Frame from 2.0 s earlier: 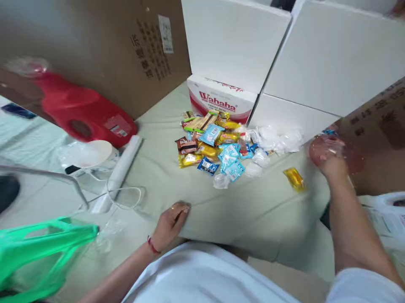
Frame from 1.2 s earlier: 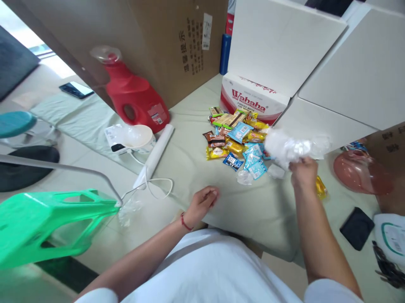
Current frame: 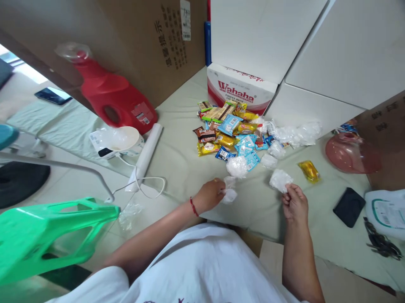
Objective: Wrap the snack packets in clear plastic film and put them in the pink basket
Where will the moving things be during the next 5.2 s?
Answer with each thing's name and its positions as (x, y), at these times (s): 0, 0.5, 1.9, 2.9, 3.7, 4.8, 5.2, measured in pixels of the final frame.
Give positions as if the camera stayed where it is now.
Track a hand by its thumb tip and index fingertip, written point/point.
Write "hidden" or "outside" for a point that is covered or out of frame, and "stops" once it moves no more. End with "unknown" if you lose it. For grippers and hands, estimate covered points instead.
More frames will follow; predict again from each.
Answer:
clear plastic film sheet: (280, 180) hidden (230, 191) (241, 197) (232, 192) (231, 184) (227, 193)
small folded plastic film: (229, 190) (272, 125) (275, 123) stops
left hand: (225, 194)/(222, 195) (283, 123)/(274, 134) (216, 192)/(215, 192) (233, 198)/(229, 194) (227, 183)/(223, 188) (187, 183)/(183, 184) (202, 183)/(198, 183)
right hand: (287, 185)/(291, 187) (312, 135)/(313, 142) (247, 183)/(252, 185) (243, 201)/(246, 205) (233, 202)/(236, 200) (272, 201)/(272, 200) (247, 201)/(250, 191)

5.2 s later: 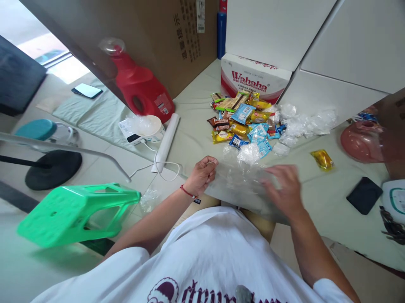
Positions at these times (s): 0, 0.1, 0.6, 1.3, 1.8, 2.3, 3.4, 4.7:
clear plastic film sheet: (240, 174) (238, 175) (240, 175) (243, 184) (237, 178) (297, 136) (283, 133) (247, 180)
crumpled ball of plastic film: (249, 153) (249, 153) (249, 153) (249, 153) (246, 157) (311, 111) (317, 111) (317, 111)
left hand: (220, 161)/(215, 163) (224, 160)/(219, 163) (216, 175)/(212, 160) (218, 163)/(215, 163) (213, 167)/(221, 163) (228, 165)/(231, 163) (243, 140)/(242, 146) (214, 151)/(219, 142)
right hand: (261, 179)/(263, 171) (234, 182)/(234, 177) (230, 173)/(228, 176) (270, 176)/(272, 178) (247, 158)/(252, 153) (313, 106)/(320, 113) unknown

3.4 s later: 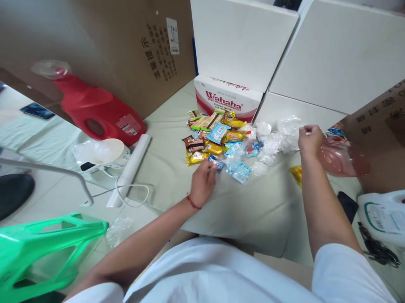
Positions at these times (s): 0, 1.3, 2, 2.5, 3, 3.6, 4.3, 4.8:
clear plastic film sheet: (256, 156) (222, 209) (235, 208) (226, 207) (216, 205) (211, 205) (225, 210) (218, 206)
bunch of light blue snack packets: (237, 164) (237, 164) (237, 166) (241, 166) (240, 159) (238, 150) (250, 166) (236, 194)
left hand: (215, 166)/(215, 172) (185, 178)/(190, 168) (207, 196)/(213, 185) unknown

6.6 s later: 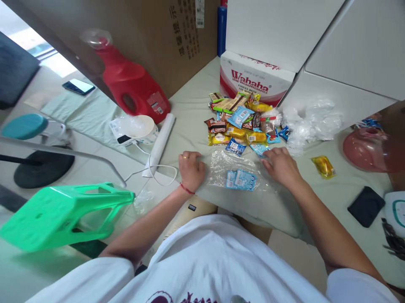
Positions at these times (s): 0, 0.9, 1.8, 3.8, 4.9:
clear plastic film sheet: (237, 173) (243, 180) (251, 183) hidden (358, 154)
clear plastic film sheet: (295, 148) (295, 148) (295, 148) (295, 148) (251, 179)
bunch of light blue snack packets: (240, 180) (239, 179) (246, 180) hidden (358, 154)
left hand: (202, 164)/(204, 159) (220, 177)/(227, 176) (243, 181)/(244, 183) (219, 182)/(225, 180) (233, 172)/(228, 175)
right hand: (261, 161)/(262, 158) (245, 196)/(240, 201) (259, 207)/(256, 212) unknown

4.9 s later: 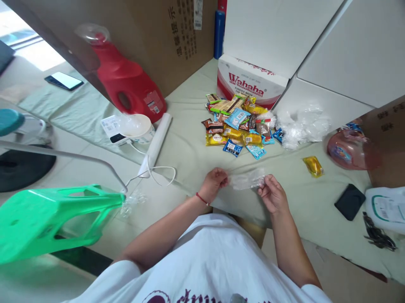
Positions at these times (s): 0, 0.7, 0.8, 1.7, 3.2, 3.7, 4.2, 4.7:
clear plastic film sheet: (247, 178) (250, 178) (248, 181) (255, 186) (243, 188) (244, 188) (251, 184) (250, 187)
bunch of light blue snack packets: (255, 151) (255, 151) (255, 151) (255, 151) (255, 151) (255, 151) (255, 151) (278, 139)
yellow snack packet: (252, 139) (252, 139) (252, 139) (252, 139) (252, 139) (252, 139) (252, 139) (250, 149)
left hand: (231, 172)/(225, 175) (244, 173)/(238, 176) (240, 170)/(234, 174) (229, 177)/(224, 178) (222, 166)/(226, 164) (238, 175)/(240, 171) (234, 178)/(237, 167) (233, 179)/(238, 168)
right hand: (265, 178)/(267, 180) (257, 181)/(257, 181) (264, 180)/(263, 182) (277, 184)/(283, 176) (221, 202)/(217, 191) (264, 185)/(272, 176) (274, 149)/(275, 151) (279, 144)/(280, 149)

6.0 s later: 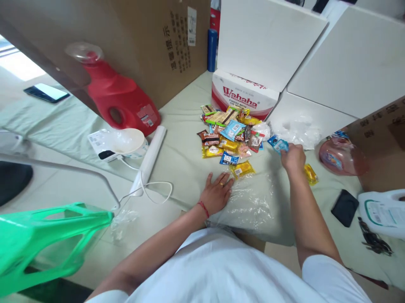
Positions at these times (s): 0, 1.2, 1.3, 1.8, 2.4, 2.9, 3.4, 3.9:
clear plastic film sheet: (247, 202) (242, 202) (242, 201) (242, 192) (243, 193) (241, 197) (239, 195) (245, 199)
bunch of light blue snack packets: (280, 146) (242, 202) (242, 202) (242, 202) (246, 197) (242, 201) (240, 197) (247, 202)
left hand: (231, 191)/(235, 181) (209, 226)/(217, 225) (207, 224)/(217, 225) (216, 183)/(214, 186) (234, 201)/(240, 196) (232, 200)/(237, 199) (229, 183)/(222, 178) (242, 196)/(241, 198)
right hand: (278, 152)/(284, 146) (261, 248)/(253, 240) (261, 246)/(251, 241) (269, 193)/(268, 196) (248, 179)/(250, 176) (245, 209)/(236, 206) (246, 214)/(233, 204) (255, 209)/(246, 204)

